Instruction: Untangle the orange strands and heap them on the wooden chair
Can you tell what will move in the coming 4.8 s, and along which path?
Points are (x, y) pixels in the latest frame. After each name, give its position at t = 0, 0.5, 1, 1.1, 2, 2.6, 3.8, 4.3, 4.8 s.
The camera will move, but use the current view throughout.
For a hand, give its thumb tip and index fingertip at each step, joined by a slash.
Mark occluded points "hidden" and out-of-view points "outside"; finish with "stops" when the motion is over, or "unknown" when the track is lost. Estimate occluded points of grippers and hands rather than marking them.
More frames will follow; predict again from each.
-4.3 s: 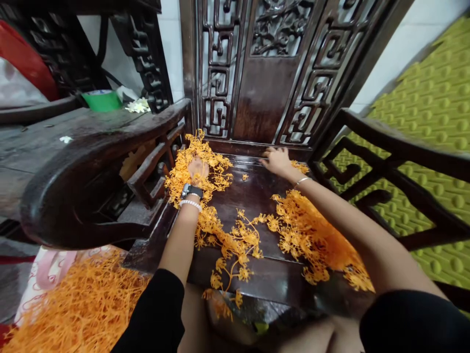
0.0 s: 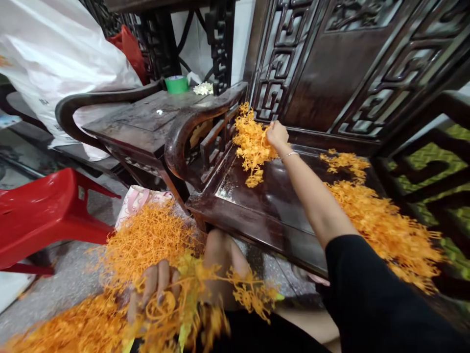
branching bunch of orange strands: hidden hidden (209, 295) (212, 294) (227, 293) (229, 288) (231, 286) stops
right hand: (273, 122)/(272, 128) (255, 150)/(256, 142) (246, 199)/(235, 192) (244, 203)/(233, 196) (236, 184)/(231, 177) (229, 188)/(221, 186) (235, 185)/(229, 185) (229, 188)/(222, 190) (253, 193)/(241, 186)

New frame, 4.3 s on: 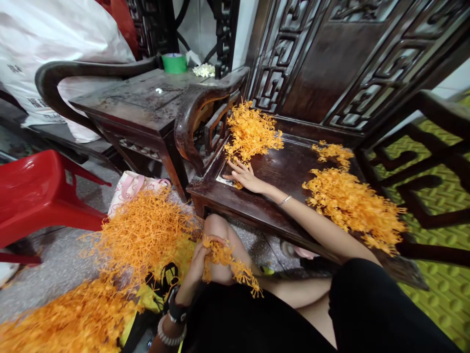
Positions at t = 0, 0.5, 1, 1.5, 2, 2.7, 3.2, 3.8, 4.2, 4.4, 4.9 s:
branching bunch of orange strands: (229, 262) (229, 260) (229, 257) (227, 255) (232, 257) (235, 255) (236, 255) (230, 257) (231, 257) (234, 257) (230, 255)
left hand: (211, 247)/(221, 247) (212, 247)/(221, 246) (213, 245)/(222, 245) (212, 243)/(220, 244) (216, 243)/(225, 243) (222, 241)/(229, 242) (220, 243)/(227, 243) (211, 242)/(214, 243) (212, 241)/(217, 243) (215, 241)/(220, 244) (211, 241)/(214, 240)
right hand: (231, 172)/(223, 175) (253, 178)/(241, 171) (243, 182)/(226, 178) (256, 190)/(238, 185) (252, 186)/(232, 186) (240, 182)/(222, 182) (245, 183)/(227, 179) (245, 183)/(231, 176) (240, 184)/(226, 177) (237, 186)/(222, 182) (242, 183)/(226, 185)

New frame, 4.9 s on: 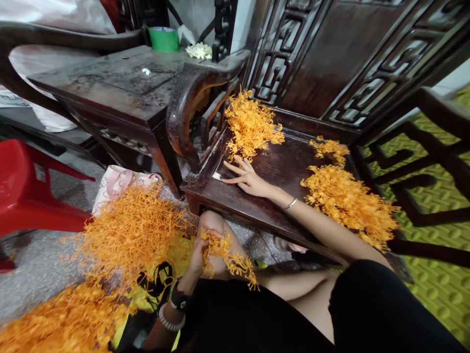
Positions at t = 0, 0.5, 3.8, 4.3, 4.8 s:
right hand: (240, 181)/(223, 182) (229, 175)/(219, 174) (205, 224)/(200, 208) (199, 238)/(192, 221) (245, 243)/(243, 261)

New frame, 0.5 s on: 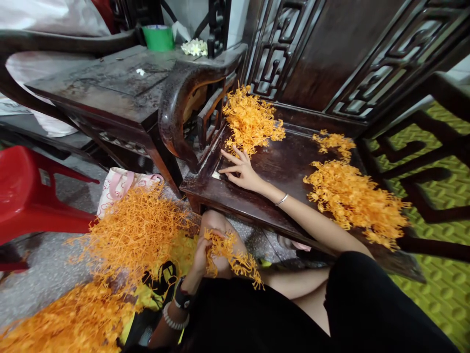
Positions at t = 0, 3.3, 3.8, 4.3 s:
right hand: (229, 174)/(219, 173) (204, 224)/(199, 208) (198, 239)/(191, 222) (246, 242)/(245, 260)

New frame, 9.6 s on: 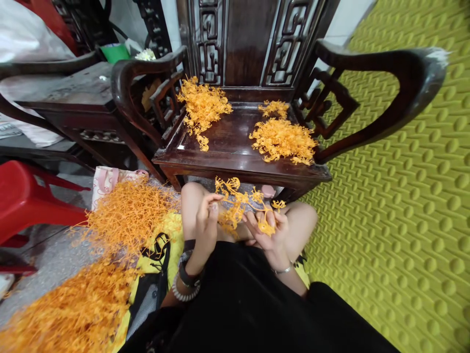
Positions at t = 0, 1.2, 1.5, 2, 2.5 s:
branching bunch of orange strands: (242, 208) (223, 240) (229, 250) (246, 240) (231, 225)
small orange strand tuft: hidden hidden (260, 197) (297, 195) (321, 139)
left hand: (213, 203)/(220, 200) (225, 220)/(225, 231) (232, 223)/(227, 240) (248, 225)/(240, 246) (221, 200)/(219, 218)
right hand: (274, 210)/(270, 228) (223, 209)/(214, 204) (270, 176)/(262, 204) (311, 166)/(294, 197) (337, 114)/(329, 143)

